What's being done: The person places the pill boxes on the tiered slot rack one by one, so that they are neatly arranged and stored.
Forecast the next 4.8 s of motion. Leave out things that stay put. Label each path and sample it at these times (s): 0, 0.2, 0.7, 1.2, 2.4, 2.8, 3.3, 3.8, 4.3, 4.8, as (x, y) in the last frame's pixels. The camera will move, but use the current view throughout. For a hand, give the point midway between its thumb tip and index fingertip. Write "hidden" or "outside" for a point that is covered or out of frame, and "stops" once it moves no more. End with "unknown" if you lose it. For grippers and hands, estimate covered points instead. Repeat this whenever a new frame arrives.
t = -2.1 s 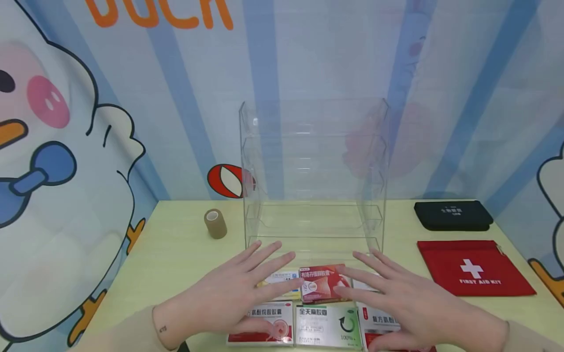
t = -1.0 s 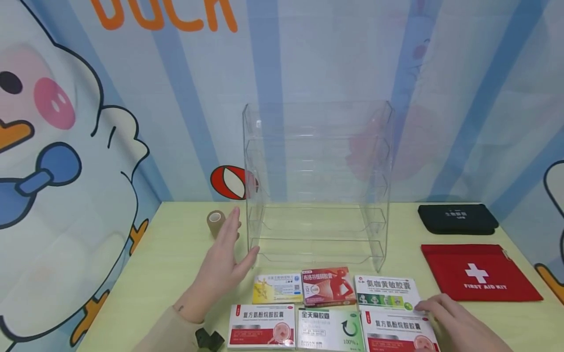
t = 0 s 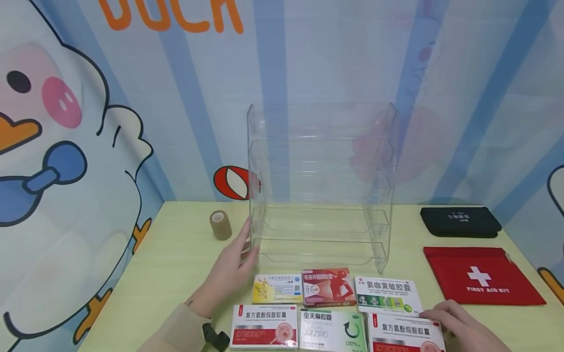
white and red medicine box: (405, 333) (407, 334) (410, 329) (401, 304) (339, 198) (324, 170) (314, 125) (310, 101) (298, 107) (292, 115)
right hand: (411, 328) (411, 326) (413, 308) (410, 287) (356, 195) (341, 169) (334, 130) (329, 107) (315, 110) (311, 115)

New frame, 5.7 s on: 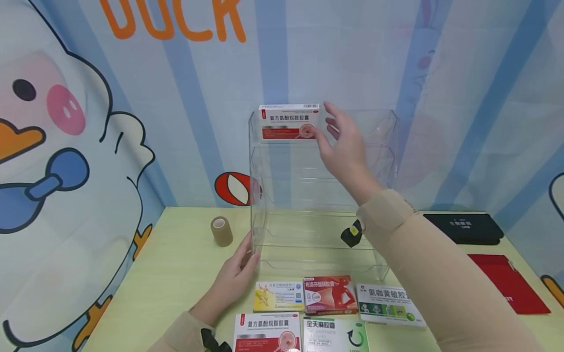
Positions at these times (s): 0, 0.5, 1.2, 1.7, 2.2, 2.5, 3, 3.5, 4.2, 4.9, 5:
white medicine box with green circular arrow: (336, 335) (336, 335) (336, 335) (336, 335) (336, 335) (336, 335) (336, 335) (336, 340) (337, 340) (341, 327) (344, 320)
right hand: (314, 121) (331, 155) (339, 226) (335, 269) (332, 299) (331, 313) (332, 319) (332, 324) (332, 325) (338, 308) (341, 303)

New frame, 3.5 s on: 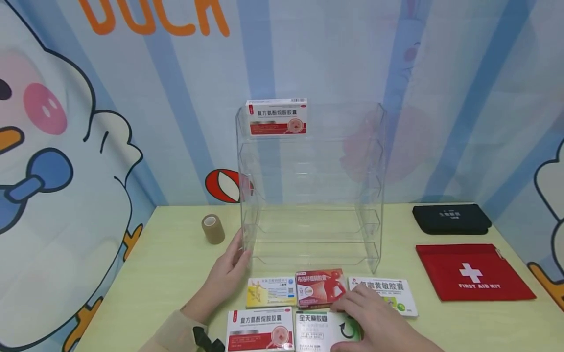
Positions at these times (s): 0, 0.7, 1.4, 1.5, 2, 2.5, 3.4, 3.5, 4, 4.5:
white medicine box with green circular arrow: (328, 332) (328, 333) (332, 319) (335, 313) (342, 262) (348, 209) (354, 101) (353, 96) (352, 92) (354, 109)
right hand: (324, 317) (324, 318) (330, 301) (332, 296) (344, 255) (353, 207) (364, 105) (363, 100) (359, 94) (359, 108)

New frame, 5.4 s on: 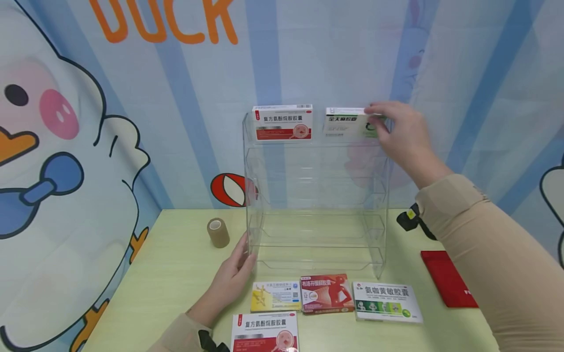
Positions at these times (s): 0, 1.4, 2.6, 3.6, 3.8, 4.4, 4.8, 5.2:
white and red medicine box: (265, 332) (265, 332) (265, 332) (267, 335) (268, 336) (276, 335) (283, 293) (300, 224)
right hand: (359, 120) (338, 165) (276, 298) (273, 325) (273, 326) (278, 317) (290, 277) (309, 219)

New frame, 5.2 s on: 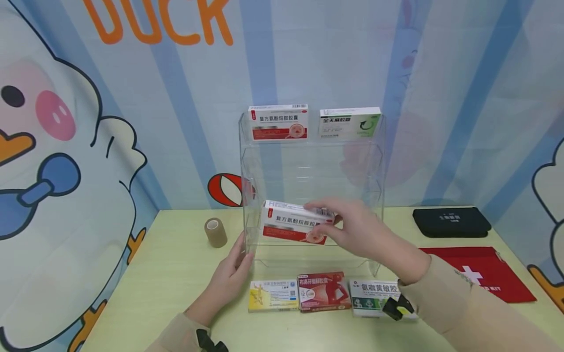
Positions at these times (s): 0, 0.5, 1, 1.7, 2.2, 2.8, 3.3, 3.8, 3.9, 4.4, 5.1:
white and red medicine box: (297, 223) (300, 176) (298, 149) (289, 148) (284, 156) stops
right hand: (306, 218) (310, 175) (308, 151) (298, 149) (293, 155) (293, 158) (298, 155) (312, 170) (313, 177) (328, 215) (360, 268)

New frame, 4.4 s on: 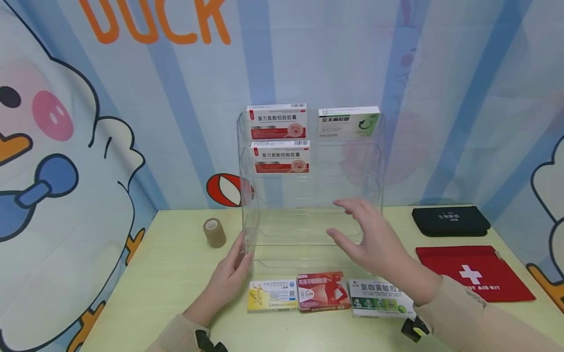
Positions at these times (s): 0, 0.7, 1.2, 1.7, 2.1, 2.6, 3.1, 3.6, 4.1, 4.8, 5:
white medicine box with green picture strip: (382, 298) (382, 298) (382, 298) (383, 298) (387, 300) (386, 305) (378, 260) (368, 218) (360, 171) (351, 137) (351, 136)
right hand: (327, 215) (360, 268) (372, 283) (379, 291) (382, 289) (386, 285) (383, 248) (377, 212) (372, 170) (362, 138) (362, 136)

